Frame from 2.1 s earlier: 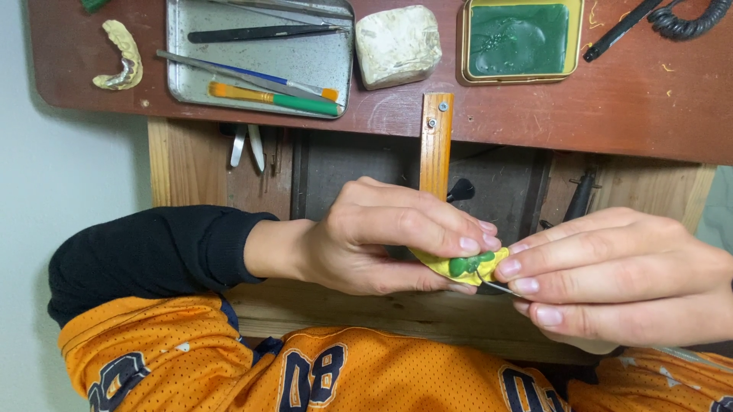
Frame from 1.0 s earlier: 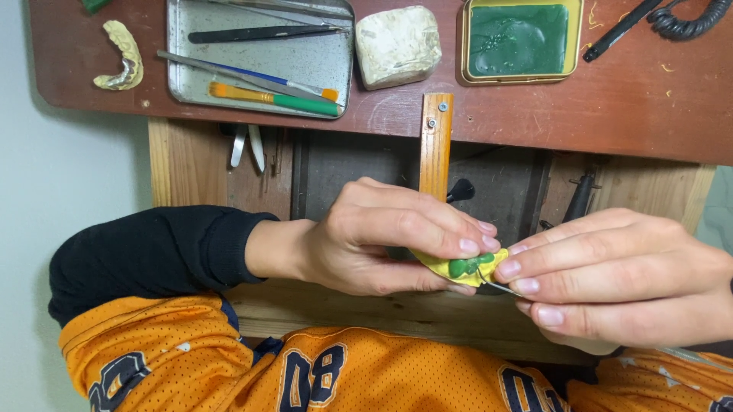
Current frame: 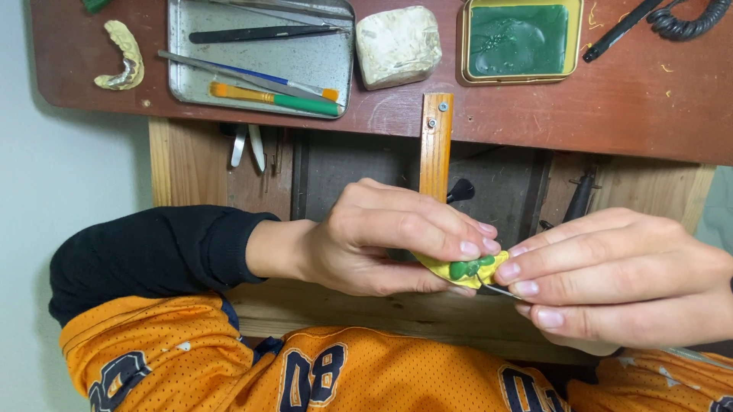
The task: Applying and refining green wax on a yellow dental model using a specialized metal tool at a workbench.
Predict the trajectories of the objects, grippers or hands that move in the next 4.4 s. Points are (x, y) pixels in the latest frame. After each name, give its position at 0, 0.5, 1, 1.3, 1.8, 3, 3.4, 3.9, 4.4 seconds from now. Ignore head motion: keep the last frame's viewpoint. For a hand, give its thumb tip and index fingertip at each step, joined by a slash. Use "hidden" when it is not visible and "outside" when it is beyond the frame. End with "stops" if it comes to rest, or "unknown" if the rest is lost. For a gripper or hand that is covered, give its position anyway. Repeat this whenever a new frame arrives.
right hand: (522, 315)/(536, 319) (529, 320)/(536, 321) (520, 311)/(537, 319) (537, 317)/(553, 323) (534, 307)/(558, 317) (518, 311)/(552, 322) stops

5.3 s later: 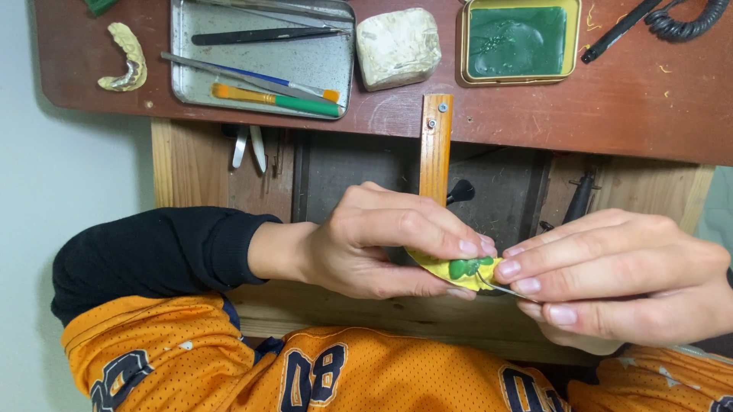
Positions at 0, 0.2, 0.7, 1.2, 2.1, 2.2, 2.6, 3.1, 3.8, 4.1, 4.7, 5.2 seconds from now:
right hand: (524, 310)/(551, 317) (524, 313)/(552, 318) (520, 309)/(553, 323) (522, 311)/(552, 318) (534, 296)/(563, 304) (534, 294)/(565, 305) (536, 298)/(564, 306) (534, 296)/(564, 306) (538, 298)/(565, 304) (548, 299)/(566, 306) (545, 298)/(567, 305) (542, 296)/(565, 305)

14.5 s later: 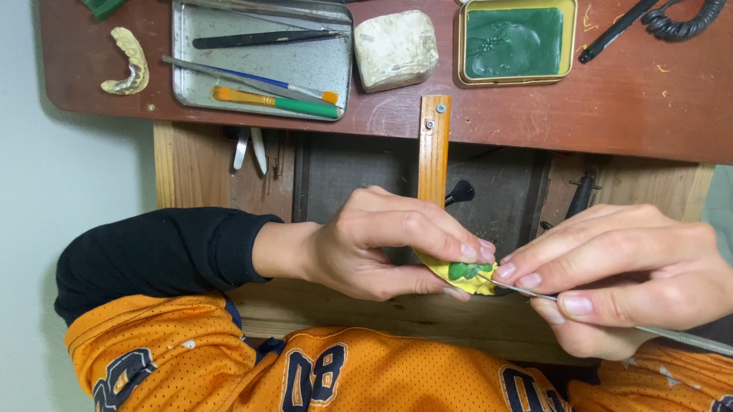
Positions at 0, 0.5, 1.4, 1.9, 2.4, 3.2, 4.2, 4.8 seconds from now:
metal wax carving tool: (604, 316) (605, 313) (608, 313) (608, 312) (607, 312) (607, 313) (607, 300) (606, 301)
left hand: (459, 297)/(471, 259) (454, 291)/(470, 264) (454, 291)/(469, 263) (453, 291)/(469, 265) (452, 290)/(470, 266) (453, 294)/(469, 267) (459, 294)/(480, 265) (453, 290)/(480, 273)
right hand: (539, 290)/(559, 306) (552, 303)/(569, 306) (550, 295)/(572, 307) (548, 295)/(569, 307) (552, 299)/(573, 308) (548, 294)/(571, 311) (556, 295)/(578, 294) (550, 300)/(575, 296)

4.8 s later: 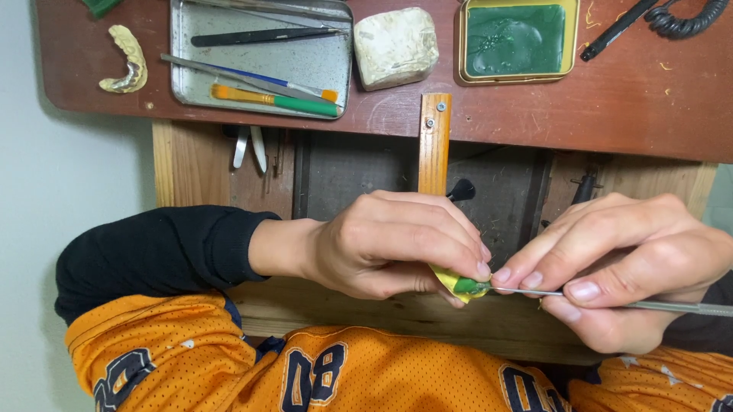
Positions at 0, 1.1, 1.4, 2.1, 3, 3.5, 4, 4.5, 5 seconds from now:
yellow dental model with green wax: (462, 284) (462, 289) (462, 288) (463, 291) (463, 294) (463, 295) (463, 290) (448, 238) (472, 267)
metal wax carving tool: (607, 301) (607, 305) (608, 304) (608, 303) (608, 304) (608, 306) (611, 297) (600, 312) (604, 329)
left hand: (453, 290)/(480, 273) (453, 293)/(482, 277) (453, 294)/(481, 276) (453, 294)/(484, 279) (451, 298)/(486, 283) (449, 301)/(484, 286) (453, 302)/(483, 280) (444, 263)/(441, 227) (466, 310)/(485, 244)
right hand: (550, 300)/(576, 297) (557, 307)/(576, 305) (559, 307)/(576, 307) (555, 307)/(576, 305) (553, 306)/(576, 306) (554, 307)/(577, 312) (561, 300)/(586, 300) (524, 285)/(558, 295) (538, 309)/(559, 312)

